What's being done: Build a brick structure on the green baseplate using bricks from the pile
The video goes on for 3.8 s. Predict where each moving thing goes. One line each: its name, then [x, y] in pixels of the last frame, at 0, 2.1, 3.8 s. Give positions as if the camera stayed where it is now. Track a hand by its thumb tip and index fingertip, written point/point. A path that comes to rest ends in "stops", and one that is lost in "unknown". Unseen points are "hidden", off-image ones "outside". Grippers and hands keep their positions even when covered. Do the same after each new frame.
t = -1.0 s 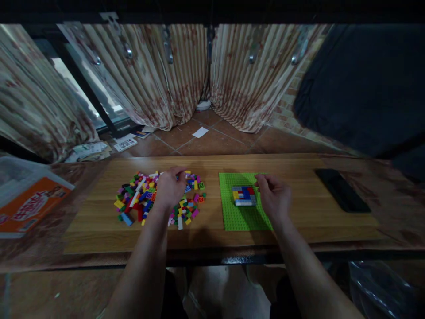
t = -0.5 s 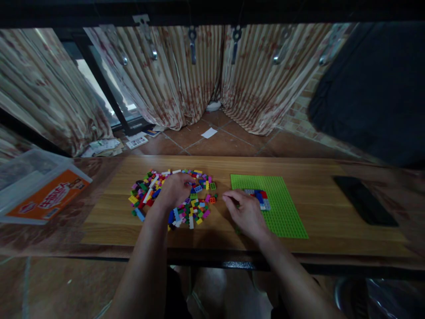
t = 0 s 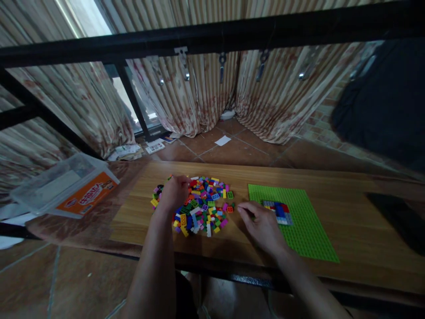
left hand: [186, 185]/[192, 185] [179, 198]/[185, 196] [208, 192]/[207, 186]
right hand: [240, 209]/[236, 210] [241, 213]/[236, 216] [238, 215]/[234, 220]

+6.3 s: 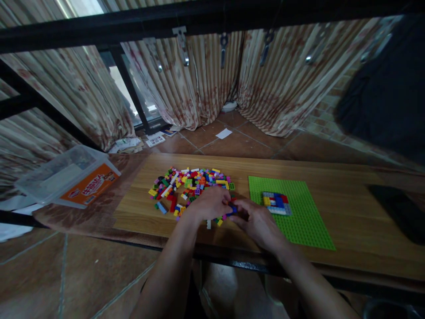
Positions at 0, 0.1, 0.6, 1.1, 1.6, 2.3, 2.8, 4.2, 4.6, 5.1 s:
yellow brick: [153, 192] [153, 192] [153, 192] [152, 193] [152, 193] [213, 195] [272, 197] hidden hidden [274, 200]
left hand: [230, 209]/[232, 208] [227, 205]/[228, 204] [202, 179]/[208, 176] [170, 168]/[172, 165] [152, 197]/[153, 190] [158, 186]/[156, 187] [267, 192]/[270, 189] [274, 199]/[279, 192] [273, 198]/[278, 188] [237, 167]/[236, 163]
right hand: [233, 218]/[230, 206] [233, 217]/[229, 206] [235, 208]/[230, 204] [239, 208]/[235, 207] [236, 209]/[231, 209] [238, 207]/[232, 208] [294, 189]/[285, 186] [299, 190]/[289, 189] [294, 191]/[285, 189] [292, 190]/[284, 188]

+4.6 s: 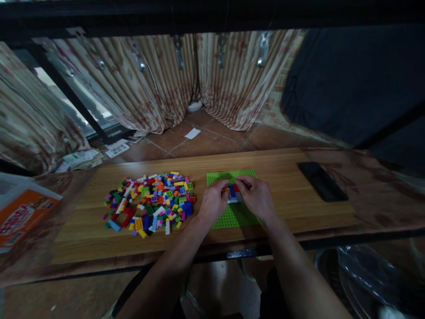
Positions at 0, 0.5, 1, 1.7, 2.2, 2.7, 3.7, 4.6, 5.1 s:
blue brick: [187, 206] [187, 206] [187, 206] [187, 206] [191, 203] [219, 189] [223, 192] stops
left hand: [226, 192]/[230, 181] [186, 169]/[188, 165] [149, 166]/[151, 162] [178, 173]/[181, 169] [189, 176]/[193, 175] [213, 192]/[220, 190] [218, 195]/[220, 192] [221, 191]/[221, 197] [218, 193]/[221, 197]
right hand: [239, 182]/[234, 181] [236, 181]/[232, 181] [195, 209]/[191, 205] [193, 209]/[188, 207] [196, 206]/[193, 204] [221, 193]/[222, 193] [231, 188]/[231, 190] [228, 190]/[228, 192] [235, 188]/[227, 186]

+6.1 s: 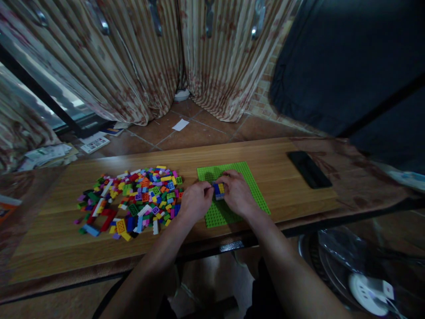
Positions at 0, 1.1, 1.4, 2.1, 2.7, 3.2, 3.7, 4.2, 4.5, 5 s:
narrow yellow brick: [166, 179] [166, 179] [166, 179] [166, 179] [166, 179] [166, 179] [166, 179] [166, 179] [166, 179] [182, 177]
left hand: [211, 189]/[213, 195] [216, 187]/[215, 192] [216, 185]/[213, 192] [205, 183]/[205, 192] [189, 184]/[192, 191] [194, 184]/[197, 191] [203, 187]/[205, 194] [208, 189]/[211, 188] [207, 190]/[209, 187] [165, 172]/[169, 171]
right hand: [224, 187]/[215, 184] [236, 178]/[229, 178] [236, 178]/[231, 178] [218, 187]/[215, 185] [219, 188]/[218, 186] [217, 188]/[217, 186] [241, 169]/[239, 176] [232, 175]/[233, 186] [229, 175]/[229, 186] [227, 168]/[224, 174]

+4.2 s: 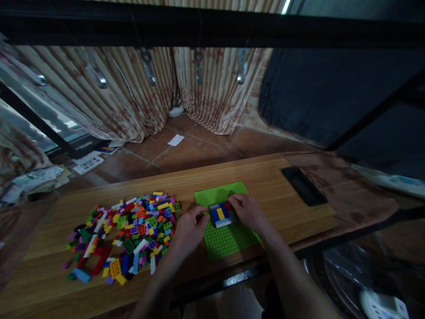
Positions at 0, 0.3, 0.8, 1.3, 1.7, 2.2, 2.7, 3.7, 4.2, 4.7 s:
narrow yellow brick: [163, 206] [163, 206] [179, 203] [196, 201] [211, 199] [217, 201] [222, 203] stops
left hand: [208, 216]/[210, 214] [206, 216]/[209, 212] [162, 202]/[167, 198] [163, 206]/[169, 205] [207, 202]/[211, 200] [220, 204]/[225, 201] [217, 201]/[221, 196] [218, 203]/[220, 198] [183, 203]/[188, 199] [173, 222]/[181, 218]
right hand: [230, 198]/[232, 210] [227, 199]/[228, 210] [225, 193]/[223, 197] [222, 194]/[219, 197] [227, 190]/[224, 193] [225, 197]/[221, 200] [226, 199]/[221, 199] [226, 200]/[222, 200] [229, 194]/[227, 200] [228, 190]/[224, 194]

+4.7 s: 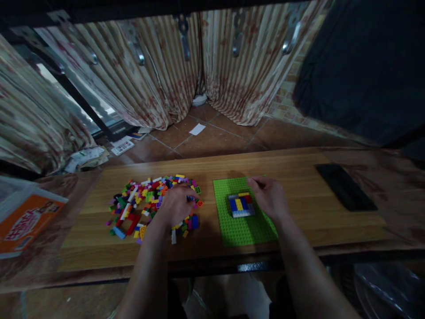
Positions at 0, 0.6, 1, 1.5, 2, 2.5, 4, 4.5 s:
small orange brick: hidden hidden hidden hidden [203, 205] [212, 196] [212, 203] [201, 209]
left hand: [192, 202]/[200, 200] [191, 205]/[196, 203] [185, 207]/[194, 206] [192, 216]/[197, 213] [195, 213]/[198, 217] [211, 200]/[212, 200] [206, 207]/[209, 203] [192, 211]/[201, 211]
right hand: [250, 179]/[246, 183] [249, 181]/[245, 185] [249, 181]/[245, 185] [250, 181]/[246, 186] [251, 181]/[247, 186] [241, 184]/[237, 187] [210, 205]/[210, 208] [203, 212]/[201, 215]

